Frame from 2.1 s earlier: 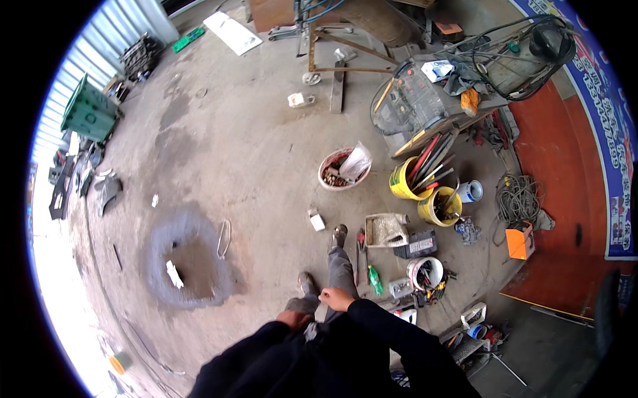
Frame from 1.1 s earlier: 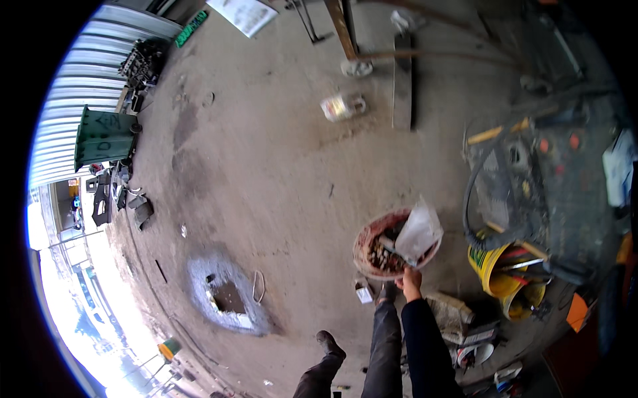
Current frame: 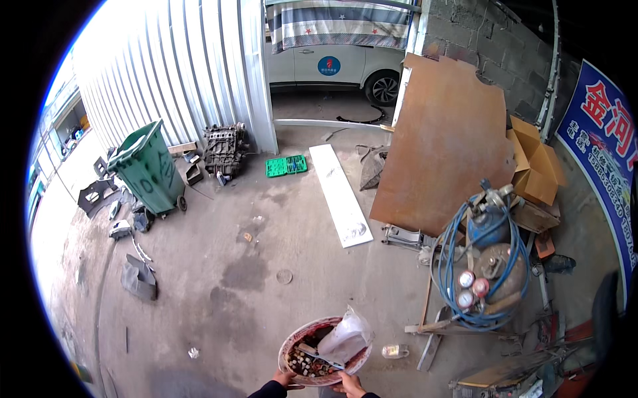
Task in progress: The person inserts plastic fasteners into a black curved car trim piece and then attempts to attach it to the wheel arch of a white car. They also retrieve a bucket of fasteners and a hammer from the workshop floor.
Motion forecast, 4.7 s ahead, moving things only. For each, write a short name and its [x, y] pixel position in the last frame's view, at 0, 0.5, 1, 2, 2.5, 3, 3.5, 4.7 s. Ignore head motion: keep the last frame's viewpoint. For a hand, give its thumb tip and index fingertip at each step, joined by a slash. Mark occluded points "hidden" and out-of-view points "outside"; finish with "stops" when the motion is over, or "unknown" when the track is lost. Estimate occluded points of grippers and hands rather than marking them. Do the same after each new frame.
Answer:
red-stained white bucket of fasteners: [325, 350] [289, 223] [322, 148] [351, 86] [366, 77] [376, 89] [374, 76] [368, 98]
light blue scrub brush: [319, 357] [290, 260] [315, 184] [342, 114] [354, 101] [362, 111] [363, 100] [367, 115]
left hand: [299, 373]/[297, 364] [270, 277]/[267, 269] [292, 182]/[291, 181] [330, 105]/[329, 105] [345, 91]/[345, 92] [351, 101]/[350, 104] [355, 92]/[353, 95] [362, 111]/[360, 113]
right hand: [342, 373]/[340, 374] [308, 262]/[305, 270] [326, 187]/[321, 196] [346, 115]/[342, 117] [358, 102]/[354, 104] [363, 107]/[360, 109] [368, 97]/[365, 99] [372, 110]/[372, 114]

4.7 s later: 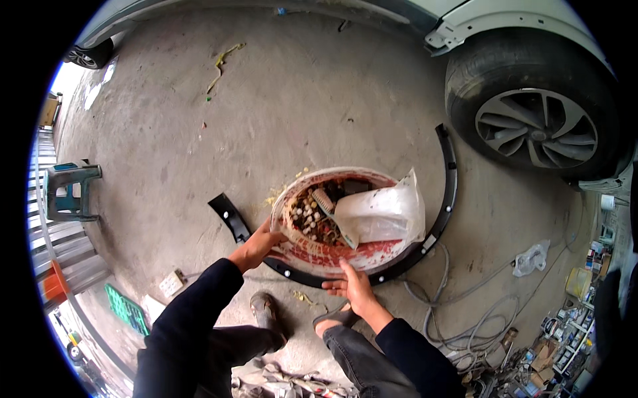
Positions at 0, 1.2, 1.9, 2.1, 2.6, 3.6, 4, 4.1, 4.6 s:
red-stained white bucket of fasteners: [342, 221] [344, 204] [332, 202] [339, 201] [337, 191] [323, 172] [319, 170] [322, 171] [321, 163]
light blue scrub brush: [334, 216] [327, 200] stops
left hand: [283, 240]/[286, 220] [287, 190]/[289, 180] [278, 195]/[284, 185] [282, 192]/[285, 185] [273, 174]/[280, 168] [262, 154]/[263, 151] [262, 155]/[265, 151] [262, 155]/[267, 149] [257, 150]/[262, 146]
right hand: [342, 261]/[332, 268] outside [317, 250]/[315, 228] [340, 215]/[343, 196] [423, 234]/[421, 234] [301, 182]/[300, 179] [391, 207]/[391, 199] [391, 245]/[395, 230] [353, 286]/[354, 275]

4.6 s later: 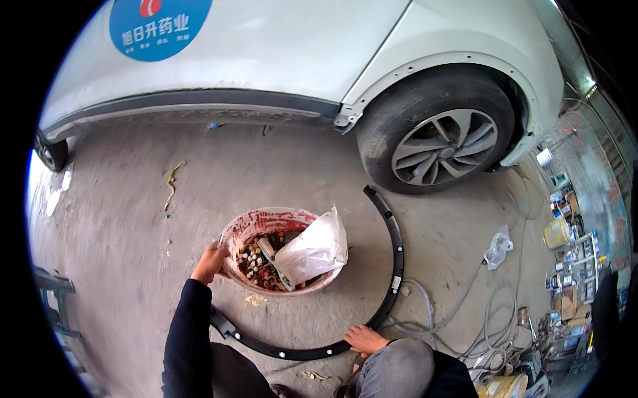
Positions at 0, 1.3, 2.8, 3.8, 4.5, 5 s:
red-stained white bucket of fasteners: [280, 251] [270, 253] [247, 263] [242, 249] hidden hidden
light blue scrub brush: [275, 263] [270, 262] [260, 253] hidden hidden hidden
small fastener: hidden hidden hidden [444, 157] [518, 142] [518, 147]
left hand: [225, 251]/[227, 249] [218, 254]/[218, 247] [199, 259]/[204, 254] [198, 263]/[200, 262] [248, 175]/[241, 177] [259, 167]/[248, 168]
right hand: [349, 348]/[345, 338] [355, 148]/[363, 151] [329, 166]/[333, 163] [444, 159]/[442, 164] [514, 140]/[515, 145] [516, 143]/[518, 148]

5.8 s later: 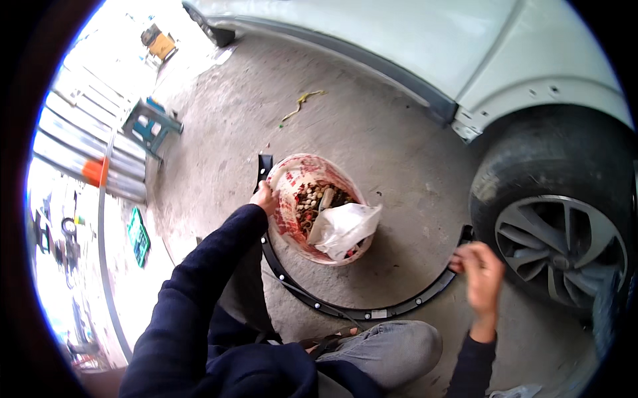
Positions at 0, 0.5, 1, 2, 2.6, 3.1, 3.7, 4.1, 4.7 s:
red-stained white bucket of fasteners: [319, 209] [317, 214] [304, 216] [301, 214] [300, 212] [298, 212] [298, 212] [297, 211] [294, 209]
light blue scrub brush: [323, 207] [286, 234] [286, 234] [286, 234] [286, 234] [286, 234] [274, 210] [263, 205] [263, 205]
left hand: [270, 193]/[259, 188] [271, 209]/[265, 206] [267, 220]/[259, 213] [259, 201]/[263, 195] stops
right hand: [463, 249]/[457, 255] [301, 203]/[310, 206] [306, 221]/[300, 206] [302, 244]/[295, 232] [312, 213]/[314, 210] [308, 211]/[310, 206] [320, 215]/[320, 209] [314, 219]/[311, 216] [311, 221]/[314, 217]

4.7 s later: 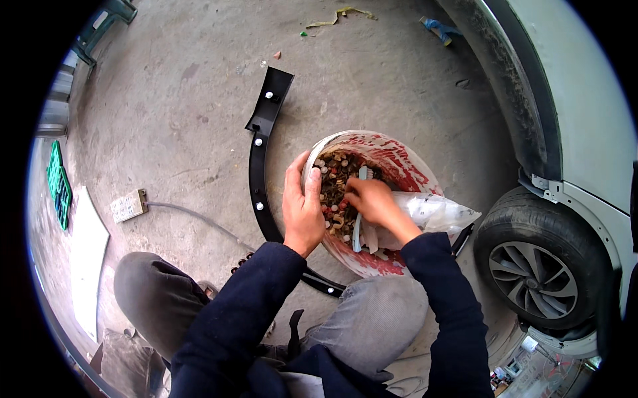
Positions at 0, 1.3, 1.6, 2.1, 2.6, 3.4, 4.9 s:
right hand: [349, 194]/[352, 189] [351, 241]/[350, 233] [317, 179]/[315, 173] [337, 235]/[336, 230] [316, 198]/[313, 191] [335, 222]/[338, 218] [339, 180]/[338, 171]

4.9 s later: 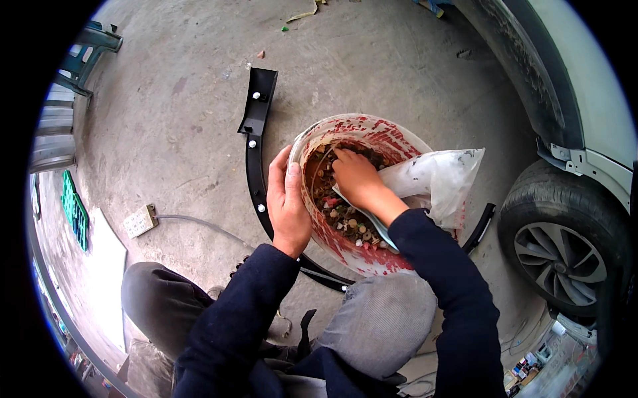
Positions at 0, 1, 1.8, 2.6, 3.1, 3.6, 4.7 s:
light blue scrub brush: [371, 217] [340, 218] [333, 212] stops
right hand: [338, 172]/[337, 163] [326, 196]/[328, 192] [331, 195]/[335, 189] [347, 168]/[347, 164] stops

